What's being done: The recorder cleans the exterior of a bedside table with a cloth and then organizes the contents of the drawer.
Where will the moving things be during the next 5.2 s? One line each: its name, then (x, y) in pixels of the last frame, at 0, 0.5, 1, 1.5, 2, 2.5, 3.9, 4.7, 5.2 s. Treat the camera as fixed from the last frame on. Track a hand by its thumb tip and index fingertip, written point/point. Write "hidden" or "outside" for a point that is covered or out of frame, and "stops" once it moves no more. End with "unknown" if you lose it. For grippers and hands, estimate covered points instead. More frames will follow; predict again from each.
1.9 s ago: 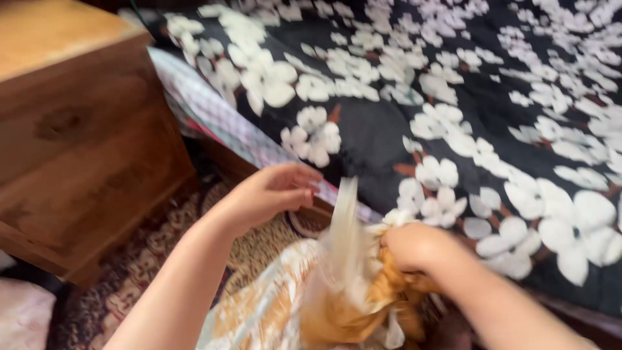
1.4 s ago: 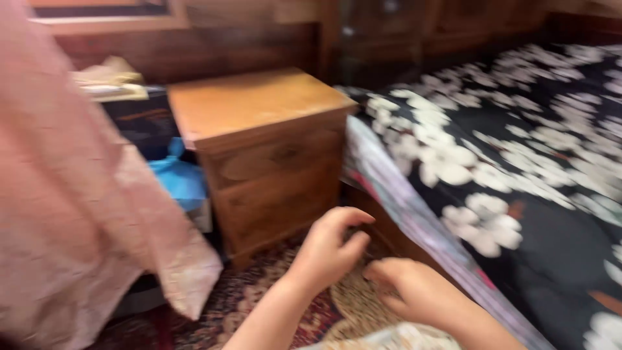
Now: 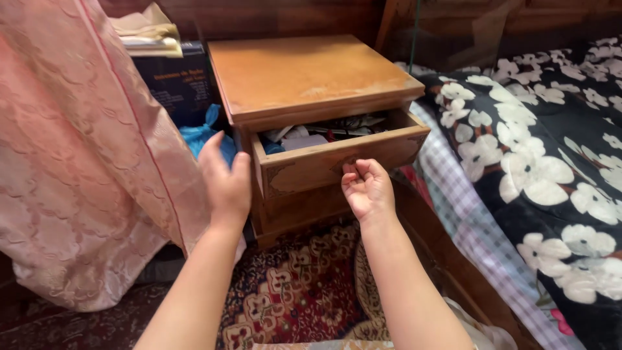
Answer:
wooden drawer: (335, 151) (359, 174) (379, 204) (388, 220) (405, 258) (376, 320) (343, 313) stops
torn white envelope with papers: hidden hidden (375, 149) (375, 149) (375, 149) (375, 149) (352, 272) (342, 267) (326, 286)
left hand: (244, 156)/(224, 136) (287, 177)/(299, 185) (307, 230)/(303, 231) (335, 258)/(320, 249) (321, 314)/(317, 288) outside/(281, 348) (305, 296)/(300, 278) (365, 325)/(364, 296) (342, 293)/(346, 282)
right hand: (361, 163)/(360, 161) (396, 202)/(393, 200) (471, 202)/(465, 202) (487, 204)/(477, 206) (511, 269)/(505, 270) outside (374, 273)/(377, 257) (384, 282)/(383, 278) (358, 316)/(365, 279)

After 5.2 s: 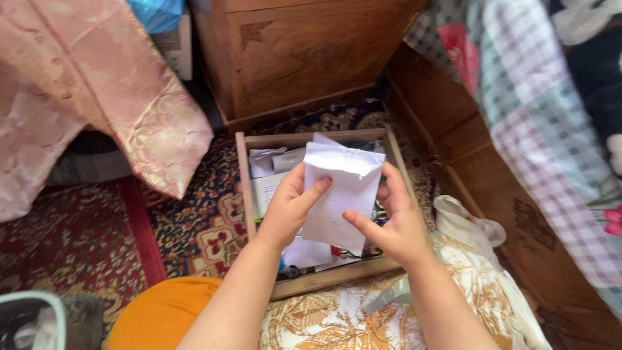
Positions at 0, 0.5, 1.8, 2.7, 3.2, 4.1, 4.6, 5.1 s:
torn white envelope with papers: (340, 194) (293, 199) (184, 207) stops
pale sachet with red mark: (267, 192) hidden (273, 165) (226, 193) (208, 204) (199, 211) stops
pink and white hair dryer: (289, 160) (289, 160) (289, 160) (289, 160) (297, 147) (336, 101) (404, 10) (411, 21)
left hand: (328, 180)/(334, 165) (277, 173)/(281, 161) (255, 180)/(255, 144) (234, 160)/(222, 139) (259, 190)/(252, 191) (290, 175)/(280, 145) (375, 229)/(379, 188) (259, 141)/(256, 141)
right hand: (350, 213)/(366, 163) (336, 199)/(330, 186) (309, 173)/(308, 170) (336, 165)/(335, 154) (298, 167)/(292, 147) (351, 115)/(365, 83) (445, 51)/(467, 22) (484, 66)/(455, 46)

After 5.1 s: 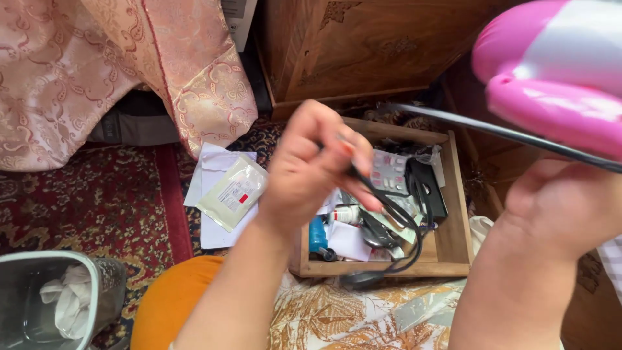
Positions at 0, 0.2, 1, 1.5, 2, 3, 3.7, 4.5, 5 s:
pink and white hair dryer: (559, 63) (472, 99) (220, 160) (228, 168) stops
small folded white paper: (325, 195) (325, 195) (325, 195) (325, 195) (333, 189) (287, 222) stops
white pill bottle with silver blister pack: (346, 215) (346, 215) (346, 215) (346, 215) (346, 215) (346, 215) (371, 205) (394, 196) (368, 168)
left hand: (348, 149)/(341, 146) (265, 110)/(259, 113) (124, 127)/(83, 98) (306, 152)/(309, 123) (314, 171)/(321, 140) (292, 149)/(295, 129) (305, 165)/(312, 144) (309, 185)/(293, 156) (312, 165)/(315, 136)
right hand: outside/(587, 102) (506, 112)/(523, 91) (203, 192)/(187, 170) (380, 194)/(380, 176) (348, 212)/(335, 190) (367, 187)/(362, 172) (345, 216)/(328, 198) (369, 198)/(376, 178) (357, 175)/(357, 152)

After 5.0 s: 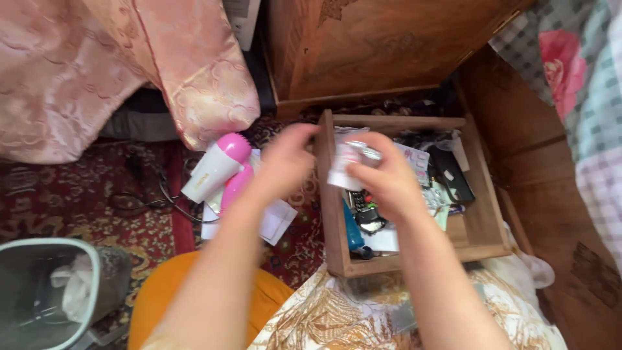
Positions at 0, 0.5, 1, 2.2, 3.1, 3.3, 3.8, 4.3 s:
white pill bottle with silver blister pack: (352, 163) (275, 160) hidden (305, 153) stops
blister pack of pink pills: (414, 160) (414, 160) (414, 160) (293, 187) (291, 201) stops
clear phone case with ring: (368, 164) (368, 164) (368, 164) (368, 164) (398, 164) (351, 164) (304, 167) (321, 182)
black phone case: (451, 176) (451, 176) (451, 176) (451, 176) (451, 176) (451, 176) (451, 176) (436, 171)
left hand: (308, 158)/(311, 128) (254, 118)/(255, 102) (339, 165)/(354, 138) (269, 102)/(274, 93) (309, 123)/(314, 113) (293, 109)/(296, 101) (292, 115)/(296, 106) (331, 168)/(345, 148)
right hand: (351, 170)/(352, 146) (273, 167)/(284, 125) (422, 170)/(430, 158) (297, 184)/(303, 165) (390, 183)/(417, 159) (342, 191)/(366, 160) (281, 190)/(308, 167) (425, 190)/(439, 177)

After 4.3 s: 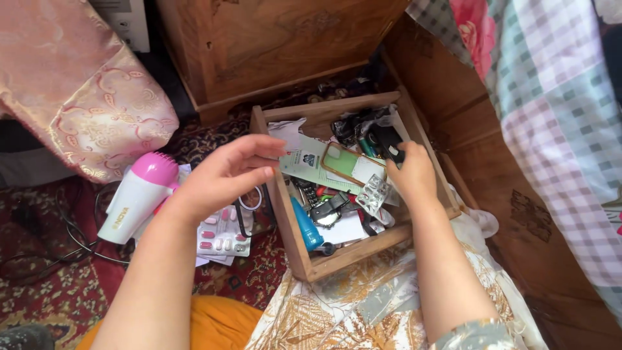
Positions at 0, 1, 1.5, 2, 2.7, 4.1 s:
black phone case: (389, 144) (271, 142) (192, 159) stops
green leaflet bundle with gold-rimmed phone case: (335, 165) (335, 165) (335, 165) (349, 157) (421, 117) (224, 212)
left hand: (271, 175)/(282, 148) (202, 115)/(206, 107) (215, 122)/(218, 113) (269, 161)/(276, 146) (258, 152)/(266, 137) (235, 141)/(243, 133)
right hand: (388, 162)/(398, 145) (300, 147)/(291, 125) (287, 172)/(291, 144) (362, 169)/(349, 147) (407, 145)/(406, 128) (323, 153)/(313, 133)

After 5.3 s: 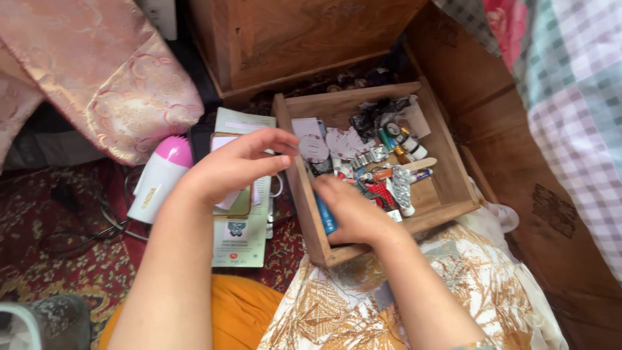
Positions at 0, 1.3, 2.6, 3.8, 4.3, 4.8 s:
blue tube: (327, 216) (283, 196) stops
white paper slip: (353, 222) (353, 222) (353, 222) (274, 219) (231, 246) (231, 246)
red dotted pouch: (382, 194) (382, 194) (382, 194) (382, 194) (382, 194) (365, 195)
left hand: (285, 163)/(297, 144) (283, 167)/(297, 149) (250, 135)/(258, 126) (265, 145)/(275, 126) (267, 162)/(281, 141) (275, 168)/(289, 146)
right hand: (324, 235)/(311, 178) (370, 212)/(347, 182) (300, 210)/(299, 176) (314, 208)/(308, 188) (429, 168)/(428, 154) (373, 200)/(356, 186)

